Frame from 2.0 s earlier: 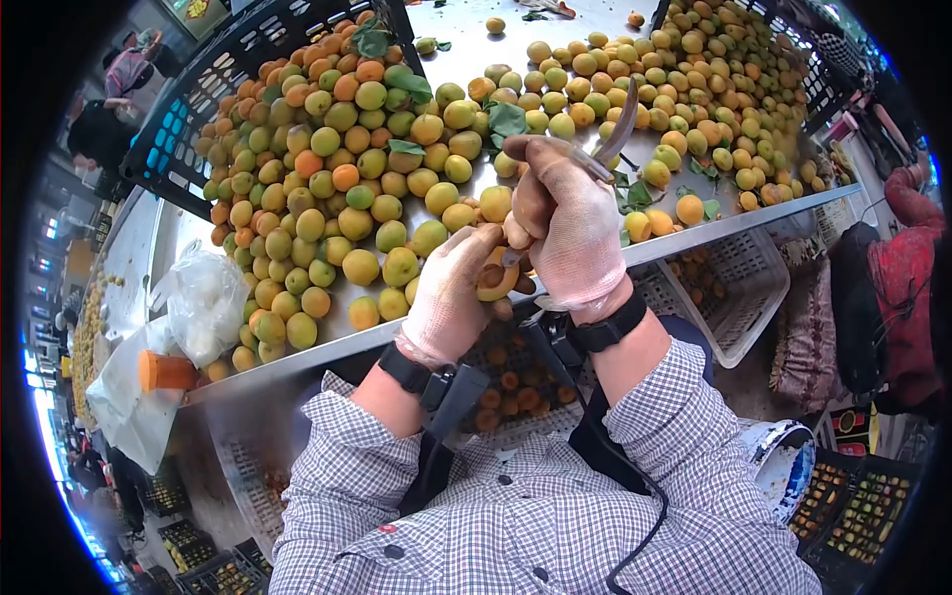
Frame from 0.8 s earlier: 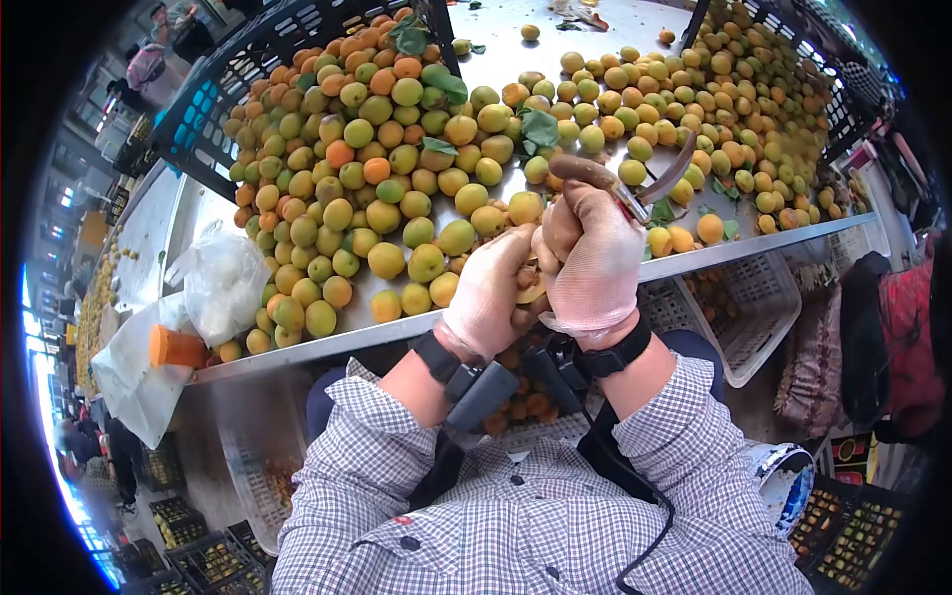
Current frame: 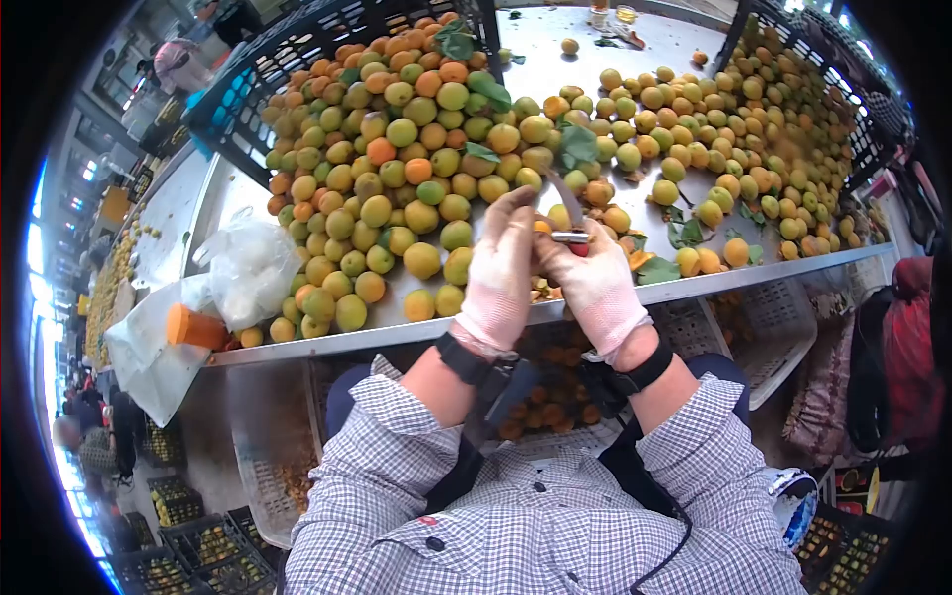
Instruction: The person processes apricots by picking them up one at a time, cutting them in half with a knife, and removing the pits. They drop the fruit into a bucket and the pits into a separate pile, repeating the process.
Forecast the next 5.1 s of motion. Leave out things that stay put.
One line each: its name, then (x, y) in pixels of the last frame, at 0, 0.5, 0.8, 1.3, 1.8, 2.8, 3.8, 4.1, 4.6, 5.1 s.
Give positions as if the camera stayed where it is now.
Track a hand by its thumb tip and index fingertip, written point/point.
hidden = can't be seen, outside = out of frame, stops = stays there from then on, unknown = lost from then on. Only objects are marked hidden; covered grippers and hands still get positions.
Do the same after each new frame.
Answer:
curved knife with red handle: (574, 235) (603, 220) (613, 218) (569, 230) (537, 254) (565, 245) (545, 253) stops
cut-open orange apricot: (541, 231) (513, 256) (564, 397) hidden hidden hidden hidden hidden hidden hidden
yellow apricot: (422, 260) (422, 260) (427, 253) (438, 237) (502, 258) (519, 242) (526, 234) (529, 230) (530, 227) (519, 228)
left hand: (526, 215)/(530, 195) (519, 262)/(511, 219) (464, 236)/(464, 226) (450, 236)/(443, 223) (475, 208)/(515, 240) (479, 191)/(535, 214) (500, 193)/(523, 192) (534, 214)/(523, 185) (545, 222)/(517, 186) (538, 228)/(505, 184)
right hand: (538, 235)/(545, 230) (568, 249)/(560, 246) (585, 231)/(594, 224) (561, 246)/(559, 241) (539, 279)/(546, 265) (548, 286)/(543, 288) (547, 287)/(551, 270) stops

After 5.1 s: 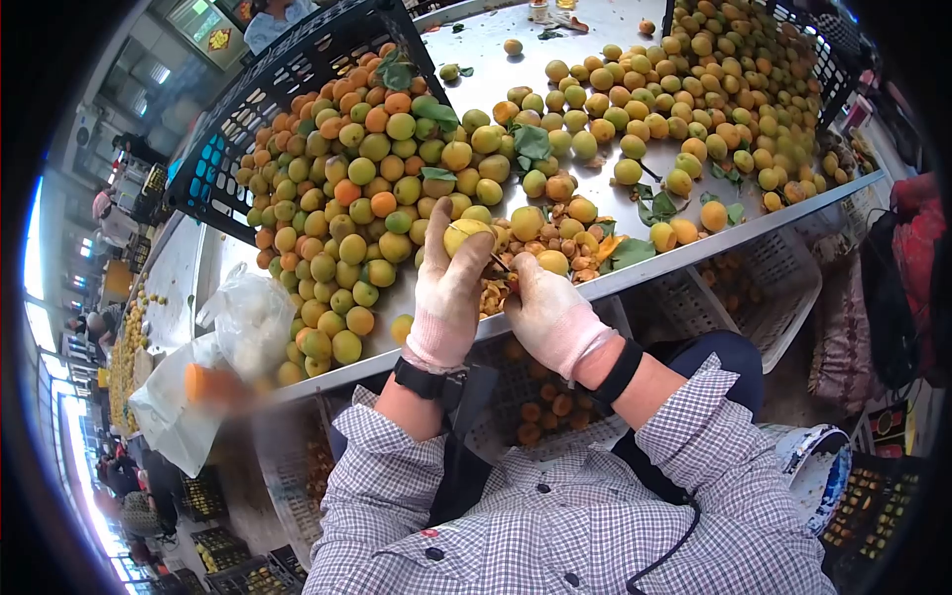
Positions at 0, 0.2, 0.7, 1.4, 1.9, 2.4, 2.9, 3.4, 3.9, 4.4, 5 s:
curved knife with red handle: (500, 263) (502, 261) (506, 251) (517, 253) (520, 249) (517, 255) (514, 259) (510, 256) (524, 228) (523, 220) (495, 260)
yellow apricot: (469, 242) (470, 239) (468, 228) (475, 232) (475, 235) (478, 239) (474, 239) (466, 236) (373, 216) hidden hidden
left hand: (482, 240)/(452, 203) (473, 233)/(451, 201) (477, 231)/(481, 213) (494, 243)/(484, 222) (478, 231)/(470, 213) (486, 241)/(446, 201) (485, 241)/(476, 214) (486, 243)/(463, 212) (360, 210)/(373, 191) (483, 235)/(493, 227) (463, 233)/(501, 233)
right hand: (514, 295)/(519, 276) (518, 291)/(521, 273) (514, 281)/(521, 266) (526, 281)/(520, 250) (525, 279)/(516, 255) (520, 285)/(519, 261) (516, 284)/(515, 259) (514, 283)/(515, 257) (518, 261)/(521, 245) (498, 224)/(506, 232) (482, 260)/(496, 259)

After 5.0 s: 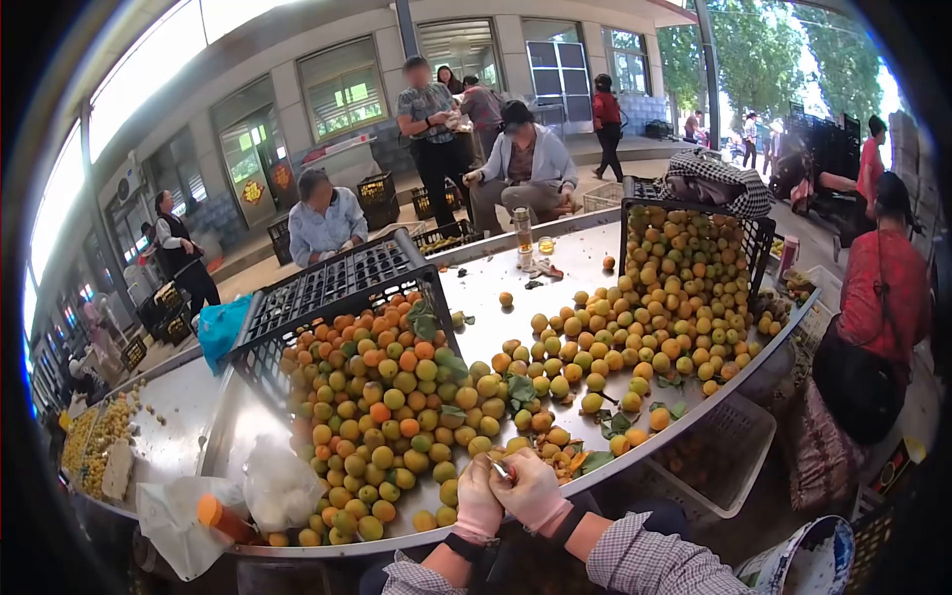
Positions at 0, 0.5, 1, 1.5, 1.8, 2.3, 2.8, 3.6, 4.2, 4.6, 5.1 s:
curved knife with red handle: (501, 470) (476, 466) (435, 486) (424, 502) (435, 517) (469, 477) (490, 467) (499, 484) (460, 501) (484, 495) (478, 492)
yellow apricot: hidden hidden hidden hidden hidden hidden (462, 477) (426, 466) (379, 483) (407, 461) (408, 460)
left hand: (479, 454)/(503, 454) (484, 465)/(489, 464) (486, 488)/(474, 478) (484, 520)/(479, 486) (498, 520)/(496, 489) (471, 465)/(483, 463) (432, 450)/(463, 459) (394, 440)/(429, 443) (347, 460)/(380, 460) (374, 441)/(405, 439) (379, 440)/(407, 440)
right hand: (493, 470)/(502, 469) (475, 475)/(491, 474) (436, 490)/(452, 488) (426, 505)/(442, 500) (442, 515)/(451, 504) (465, 486)/(479, 484) (472, 474)/(487, 483) (484, 488)/(492, 503) (446, 508)/(458, 519) (472, 504)/(486, 507) (467, 502)/(473, 499)

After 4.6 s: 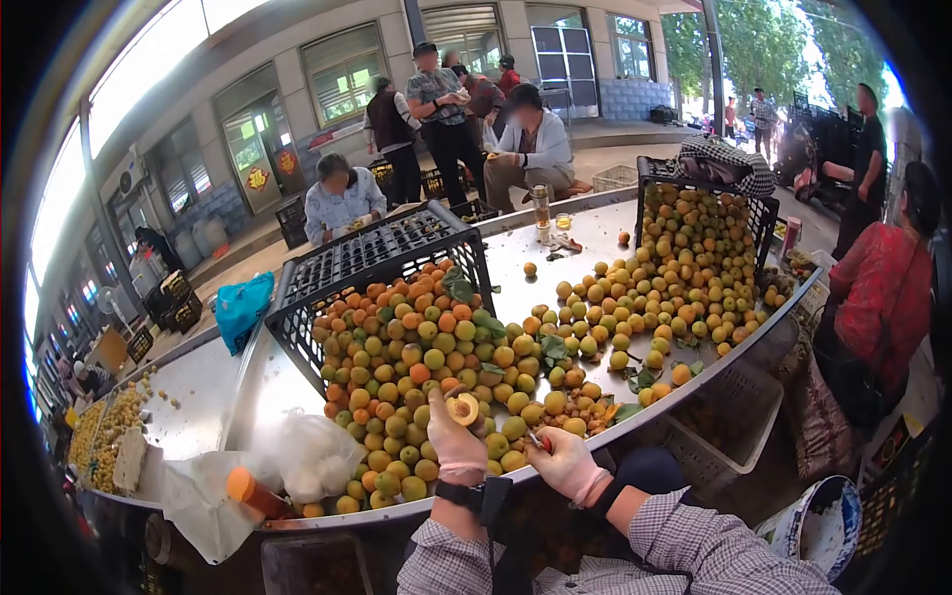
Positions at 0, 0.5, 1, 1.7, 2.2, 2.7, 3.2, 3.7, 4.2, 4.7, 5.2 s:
curved knife with red handle: (535, 439) (529, 436) (522, 440) (539, 434) (538, 435) (561, 382) (585, 342) (588, 355) (596, 360) stops
yellow apricot: (463, 409) (463, 407) (469, 408) (497, 399) (491, 402) (484, 406) (512, 413) (534, 423) (540, 422) stops
left hand: (431, 390)/(459, 388) (435, 389)/(461, 389) (434, 384)/(470, 390) (490, 392)/(490, 376) (478, 383)/(485, 380) (502, 406)/(485, 383) (532, 417)/(501, 383) (544, 426)/(519, 385) (544, 417)/(524, 384) (516, 391)/(542, 407) (526, 388)/(540, 403)
right hand: (525, 448)/(537, 451) (520, 446)/(524, 444) (511, 447)/(519, 450) (522, 440)/(532, 451) (521, 439)/(528, 451) (540, 383)/(541, 411) (566, 335)/(573, 364) (565, 348)/(570, 375) (568, 354)/(572, 378) (575, 355)/(582, 375) (575, 356)/(581, 378)

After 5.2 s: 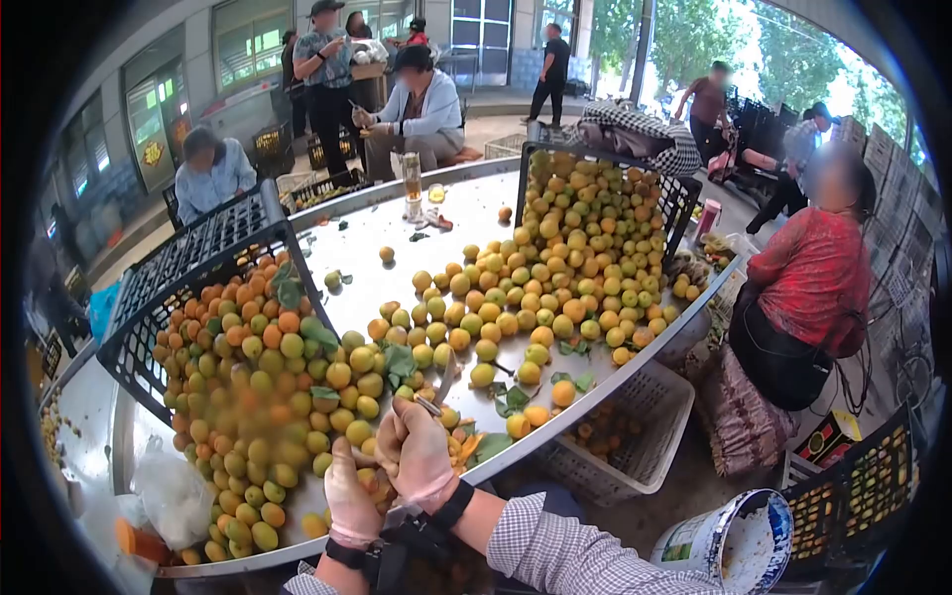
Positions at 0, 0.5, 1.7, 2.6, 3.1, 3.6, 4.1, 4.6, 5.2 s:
curved knife with red handle: (433, 406) (422, 413) (385, 446) (355, 460) (387, 434) (393, 423) (377, 431) (377, 433) (372, 439)
yellow apricot: (372, 482) (374, 480) (360, 474) (341, 472) (330, 471) hidden hidden hidden hidden
left hand: (343, 442)/(366, 456) (346, 439)/(374, 460) (334, 440)/(357, 443) (330, 445)/(340, 434) (320, 452)/(316, 434) (289, 456)/(289, 451) (246, 444)/(246, 440) (241, 430)/(234, 421) (262, 430)/(275, 430)
right hand: (403, 397)/(410, 431) (389, 408)/(400, 441) (350, 453)/(350, 459) (347, 469)/(355, 452) (374, 450)/(383, 447) (382, 438)/(389, 432) (374, 446)/(376, 443) (374, 448)/(375, 442) (360, 460)/(363, 449)

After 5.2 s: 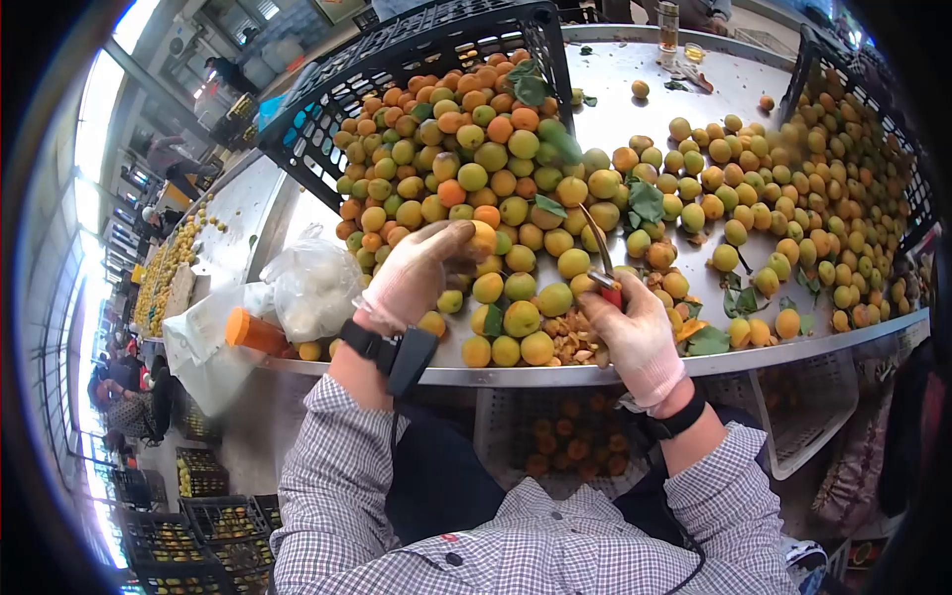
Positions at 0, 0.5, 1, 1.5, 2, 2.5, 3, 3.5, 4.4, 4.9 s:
curved knife with red handle: (607, 280) (600, 289) (620, 272) (628, 275) (622, 273) (618, 275) (637, 300) (802, 446) (814, 338) (694, 299)
apricot with brown blemish: (478, 239) (558, 307) (576, 291) (585, 292) (579, 292) (578, 288) (597, 315) (778, 448) hidden hidden
left hand: (467, 226)/(480, 232) (539, 271)/(564, 301) (462, 225)/(462, 197) (450, 225)/(443, 212) (452, 246)/(454, 226) (518, 258)/(524, 232) (610, 365)/(602, 257) (581, 362)/(596, 290) (448, 257)/(437, 228) (517, 244)/(509, 216)
right hand: (584, 299)/(587, 287) (567, 326)/(566, 285) (600, 292)/(594, 302) (609, 294)/(600, 301) (602, 295)/(589, 294) (605, 286)/(589, 290) (635, 316)/(602, 303) (790, 462)/(778, 447) (808, 335)/(786, 319) (673, 308)/(648, 306)

